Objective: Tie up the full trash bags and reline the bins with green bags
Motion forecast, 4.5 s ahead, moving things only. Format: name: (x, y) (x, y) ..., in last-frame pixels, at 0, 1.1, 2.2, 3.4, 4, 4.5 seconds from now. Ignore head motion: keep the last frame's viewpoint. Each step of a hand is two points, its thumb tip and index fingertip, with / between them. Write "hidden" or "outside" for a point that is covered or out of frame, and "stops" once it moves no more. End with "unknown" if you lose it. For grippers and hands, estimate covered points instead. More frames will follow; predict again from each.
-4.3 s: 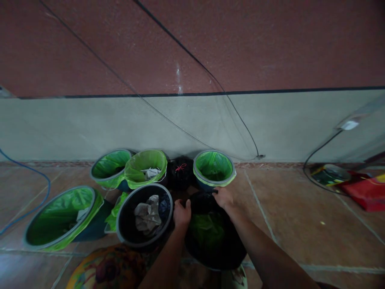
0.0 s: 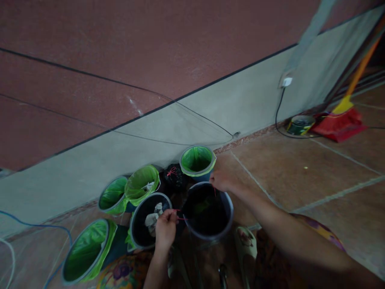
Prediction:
black trash bag with red drawstring: (205, 209) (207, 214) stops
left hand: (175, 212)/(178, 214) (192, 203)/(191, 192) (192, 203)/(196, 205) (198, 201)/(201, 206) (199, 210)/(203, 206) (200, 210)/(203, 206)
right hand: (212, 181)/(213, 186) (193, 195)/(193, 202) unknown

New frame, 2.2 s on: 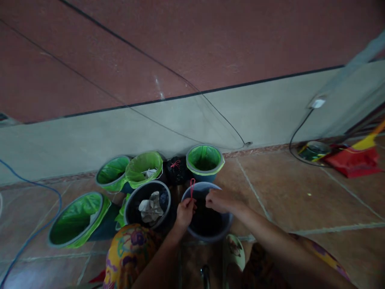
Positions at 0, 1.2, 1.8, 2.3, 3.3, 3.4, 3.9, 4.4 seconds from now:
left hand: (194, 200)/(197, 203) (202, 200)/(203, 205) (200, 208)/(205, 205) (201, 208)/(204, 205) (195, 206)/(197, 210) (195, 203)/(197, 208) (206, 207)/(204, 205) (203, 204)/(205, 207)

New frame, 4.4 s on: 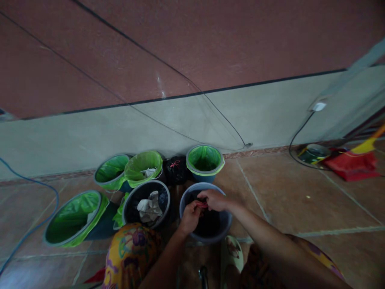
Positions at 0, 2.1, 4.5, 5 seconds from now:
black trash bag with red drawstring: (206, 218) (205, 219) (172, 163) (177, 171)
left hand: (203, 205)/(205, 208) (197, 207)/(200, 211) (175, 174)/(166, 170) unknown

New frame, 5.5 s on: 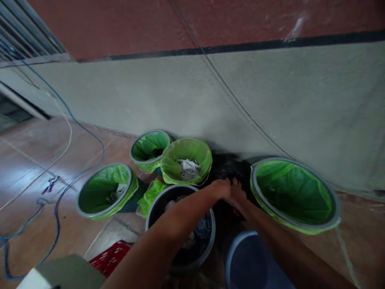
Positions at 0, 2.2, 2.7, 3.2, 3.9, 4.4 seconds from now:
black trash bag with red drawstring: (230, 183) (226, 195) stops
left hand: (232, 194)/(233, 191) (152, 208)/(152, 205) outside/(138, 255) unknown

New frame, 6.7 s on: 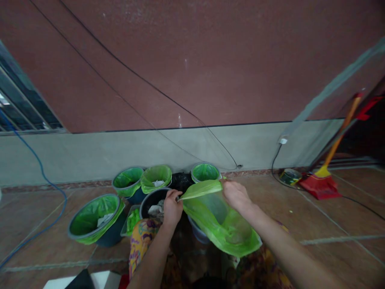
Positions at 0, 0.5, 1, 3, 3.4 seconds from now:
green plastic bin liner: (220, 218) (204, 212) (208, 206) (206, 212) (212, 235)
left hand: (179, 199)/(182, 194) (168, 208)/(169, 206) (169, 204)/(172, 200) (166, 207)/(169, 200) (173, 204)/(177, 196)

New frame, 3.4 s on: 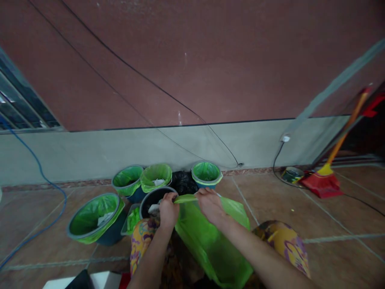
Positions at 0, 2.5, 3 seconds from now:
green plastic bin liner: (214, 237) (202, 214) (202, 217)
left hand: (173, 205)/(178, 196) (180, 217)/(181, 221) (188, 216)/(183, 215)
right hand: (199, 201)/(195, 199) (217, 199)/(216, 201) (214, 202)/(212, 199)

